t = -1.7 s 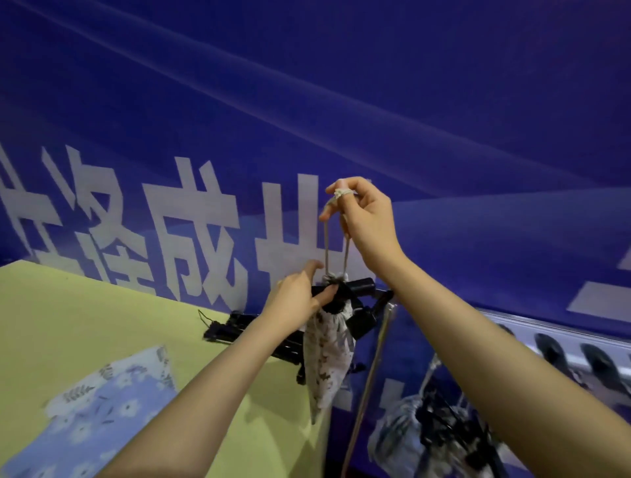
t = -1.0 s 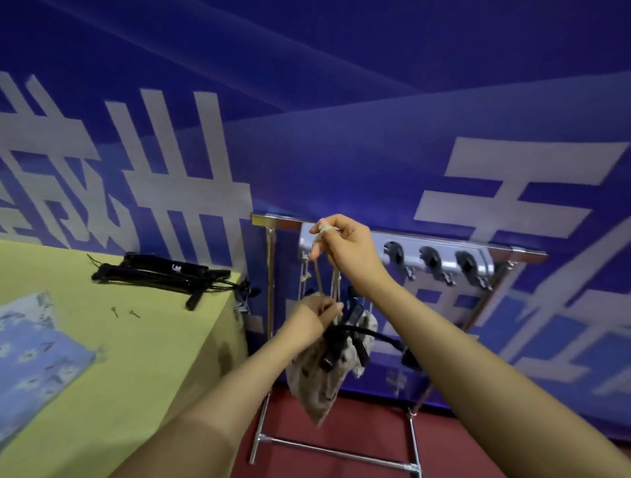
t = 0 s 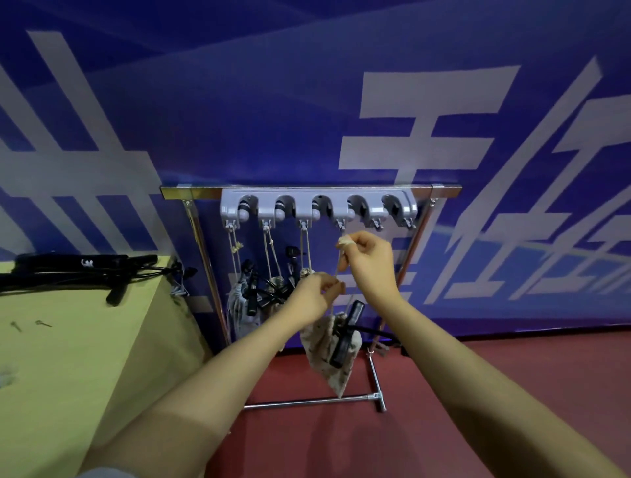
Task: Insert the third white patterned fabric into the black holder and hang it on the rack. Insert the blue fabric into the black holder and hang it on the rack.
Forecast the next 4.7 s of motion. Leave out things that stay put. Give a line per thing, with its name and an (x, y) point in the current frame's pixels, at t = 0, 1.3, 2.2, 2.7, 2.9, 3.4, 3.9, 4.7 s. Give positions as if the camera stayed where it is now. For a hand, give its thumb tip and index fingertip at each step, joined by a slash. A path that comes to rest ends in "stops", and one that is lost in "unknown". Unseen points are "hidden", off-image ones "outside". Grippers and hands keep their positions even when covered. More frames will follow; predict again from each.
white patterned drawstring bag: (329, 353) (325, 298) (295, 296) hidden hidden hidden hidden hidden
black hand pump: (347, 333) (334, 285) (303, 292) hidden hidden hidden hidden hidden
small metal inflation needle: (43, 323) (43, 323) (43, 323) (43, 323) (43, 323) (43, 323) (37, 320) (26, 315)
left hand: (342, 283)/(341, 293) (334, 238)/(337, 237) (144, 277)/(152, 275) outside outside outside outside outside
right hand: (345, 238)/(339, 250) (347, 233)/(347, 238) (181, 264)/(180, 269) (33, 338)/(21, 345) (2, 372)/outside outside outside (34, 313)/(40, 317)

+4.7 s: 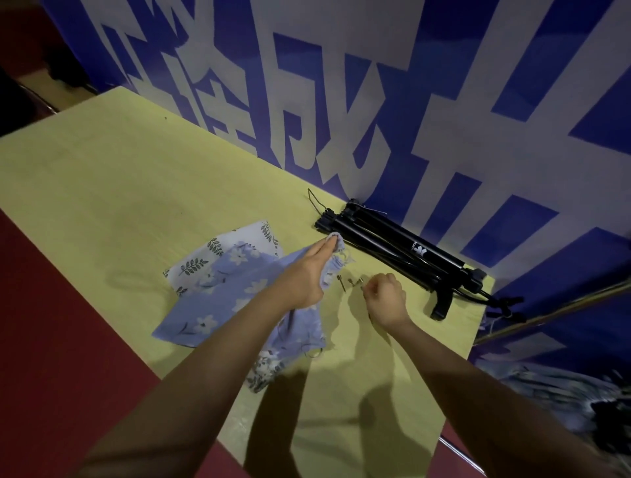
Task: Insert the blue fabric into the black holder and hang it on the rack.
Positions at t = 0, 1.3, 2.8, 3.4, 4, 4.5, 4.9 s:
blue floral drawstring bag: (246, 301) (294, 302) (281, 296) (293, 296) (281, 309) (265, 285) (290, 295)
black hand pump: (385, 254) (385, 254) (395, 236) (409, 259) (386, 300) (413, 272) (414, 210)
left hand: (319, 285)/(332, 233) (303, 266)/(322, 210) (329, 260)/(329, 212) (324, 265)/(321, 208) (300, 282)/(309, 215) (333, 287)/(350, 232) (347, 254)/(330, 239)
right hand: (366, 284)/(366, 289) (356, 272)/(345, 258) (384, 246)/(401, 232) (397, 281)/(404, 247) (380, 310)/(379, 289) (376, 271)/(358, 239) (370, 256)/(365, 236)

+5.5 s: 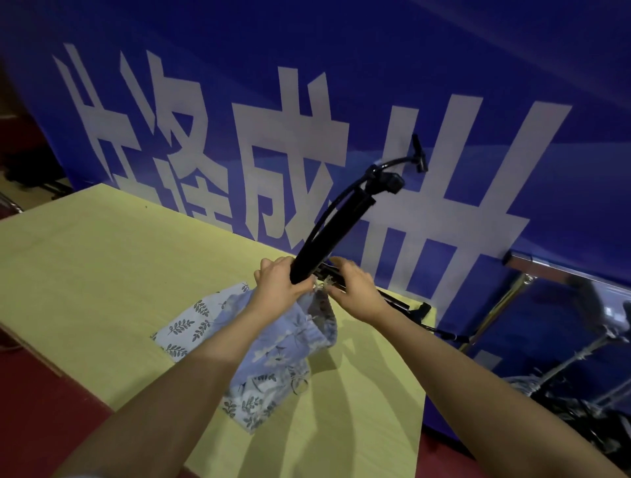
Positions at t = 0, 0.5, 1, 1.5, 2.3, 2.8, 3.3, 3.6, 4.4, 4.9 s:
blue floral drawstring bag: (281, 337) (290, 329) (297, 332) (285, 322) (316, 323) (326, 306) (341, 290) (386, 297) (574, 411) outside
black hand pump: (330, 233) (308, 223) (323, 232) (323, 245) (320, 251) (323, 238) (337, 212) (372, 206) (574, 291) outside
left hand: (313, 274)/(300, 273) (305, 275)/(296, 259) (311, 275)/(303, 264) (287, 288)/(298, 238) (294, 258)/(326, 234) (327, 232)/(329, 234) (343, 232)/(339, 222) (382, 227)/(380, 204) (614, 300)/(561, 286) outside
right hand: (323, 283)/(330, 258) (323, 257)/(323, 265) (322, 225)/(329, 213) (314, 241)/(324, 233) (313, 275)/(321, 270) (364, 195)/(357, 196) (379, 139)/(386, 186) (416, 123)/(424, 158) outside outside

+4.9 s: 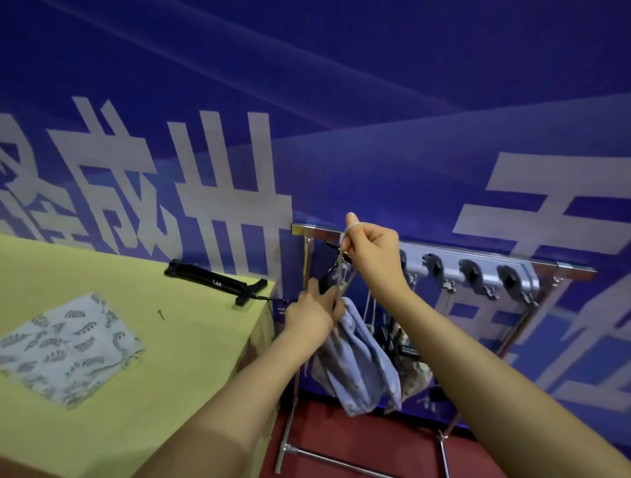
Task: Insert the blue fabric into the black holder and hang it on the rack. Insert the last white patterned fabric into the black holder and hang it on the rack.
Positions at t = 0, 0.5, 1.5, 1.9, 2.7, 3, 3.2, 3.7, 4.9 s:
blue floral drawstring bag: (355, 363) (372, 420) (496, 448) (494, 388) (466, 385) (466, 385) (466, 385) (466, 385) hidden
black hand pump: (330, 281) (358, 331) (483, 424) (484, 368) (468, 357) (468, 357) (468, 357) (468, 357) hidden
white leaf-print drawstring bag: (67, 349) (67, 349) (67, 349) (67, 349) (67, 349) (67, 349) (67, 349) (67, 349) (101, 361)
left hand: (335, 302)/(330, 296) (387, 358)/(369, 341) (486, 356)/(484, 368) (491, 306)/(499, 316) (472, 307)/(472, 308) (419, 306)/(423, 308) (367, 304)/(373, 308) (202, 314)/(210, 316) (125, 356)/(123, 353)
right hand: (353, 217)/(347, 256) (376, 277)/(381, 313) (490, 337)/(511, 353) (511, 301)/(512, 311) (497, 311)/(493, 316) (442, 310)/(442, 318) (390, 306)/(388, 313) (230, 307)/(227, 315) (146, 353)/(144, 347)

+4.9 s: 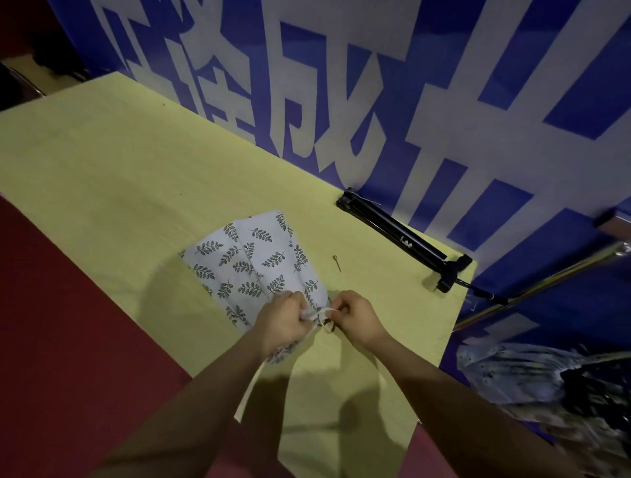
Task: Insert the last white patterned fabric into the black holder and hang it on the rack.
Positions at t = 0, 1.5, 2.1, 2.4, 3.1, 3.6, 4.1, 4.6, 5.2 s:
white leaf-print drawstring bag: (256, 276) (279, 268) (284, 265) (286, 264) (278, 262) (284, 262) (285, 257) (288, 262) (295, 263)
black hand pump with white logo: (402, 239) (402, 239) (402, 239) (402, 239) (402, 239) (402, 239) (403, 234) (397, 256) (410, 240)
left hand: (312, 316)/(305, 306) (341, 259)/(331, 234) (299, 279)/(321, 261) (287, 244)/(309, 207) (279, 244)/(292, 207) (318, 246)/(335, 214) (328, 223)/(339, 202) (345, 232)/(347, 214) (345, 250)/(354, 209)
right hand: (329, 315)/(333, 313) (350, 245)/(351, 258) (367, 241)/(358, 244) (359, 241)/(350, 237) (349, 263)/(348, 263) (353, 245)/(355, 248) (386, 232)/(389, 219) (384, 251)/(392, 242) (401, 242)/(413, 227)

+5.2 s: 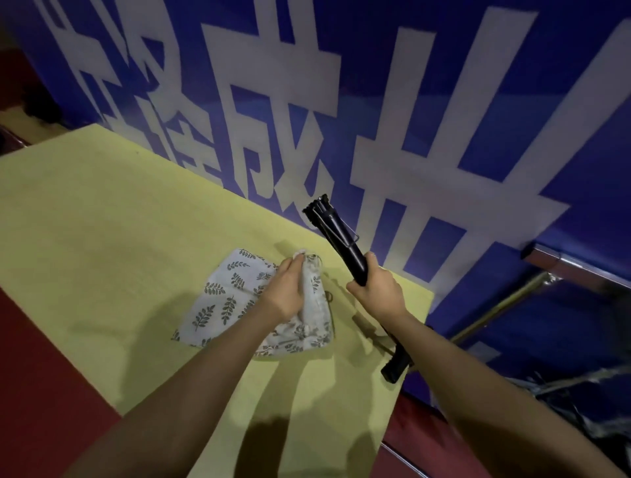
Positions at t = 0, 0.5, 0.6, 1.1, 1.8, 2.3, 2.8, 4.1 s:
white leaf-print drawstring bag: (254, 304) (278, 333) (275, 337) (264, 354) (277, 358) (274, 359) (282, 369) (291, 359)
black hand pump with white logo: (363, 276) (365, 313) (360, 323) (372, 305) (334, 227) (312, 218) (316, 231) (315, 268)
left hand: (294, 290)/(303, 250) (284, 289)/(288, 241) (279, 297)/(293, 245) (321, 316)/(321, 290) (316, 280)/(307, 269) (298, 269)/(294, 260) (308, 294)/(302, 254) (283, 276)/(321, 236)
right hand: (348, 280)/(360, 265) (364, 335)/(368, 316) (359, 345)/(362, 323) (343, 304)/(337, 289) (312, 280)/(320, 242) (336, 241)/(331, 249) (307, 244)/(314, 229) (360, 256)/(344, 241)

